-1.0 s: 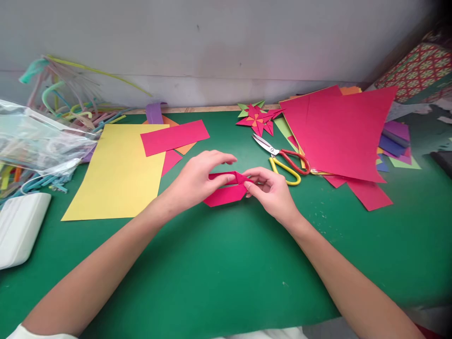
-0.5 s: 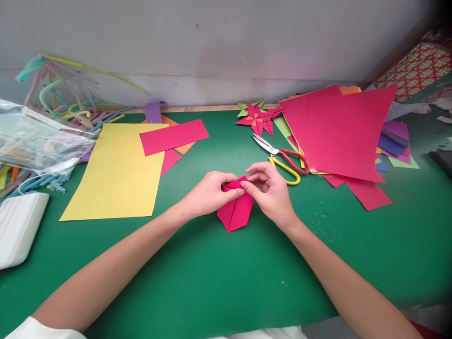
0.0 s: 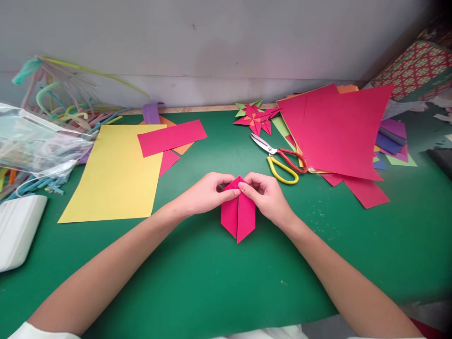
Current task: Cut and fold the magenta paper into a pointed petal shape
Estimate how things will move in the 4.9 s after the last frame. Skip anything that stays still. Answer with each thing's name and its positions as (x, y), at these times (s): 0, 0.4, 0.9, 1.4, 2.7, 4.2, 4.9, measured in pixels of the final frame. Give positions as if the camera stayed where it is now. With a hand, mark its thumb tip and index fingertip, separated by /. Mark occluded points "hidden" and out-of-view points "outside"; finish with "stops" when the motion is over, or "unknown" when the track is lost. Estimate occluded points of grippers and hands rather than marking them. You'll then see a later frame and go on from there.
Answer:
folded magenta paper: (238, 210) (241, 215) (244, 215) (249, 189) (231, 166) (233, 177) (233, 178)
left hand: (243, 191)/(234, 198) (245, 197)/(232, 201) (244, 196)/(223, 200) (234, 168)/(222, 182) (232, 172)/(229, 174) (228, 189)/(235, 169) (240, 178)/(234, 176)
right hand: (238, 184)/(244, 194) (239, 184)/(246, 197) (237, 186)/(246, 199) (260, 161)/(247, 177) (244, 174)/(247, 166) (244, 176)/(242, 163) (238, 183)/(237, 168)

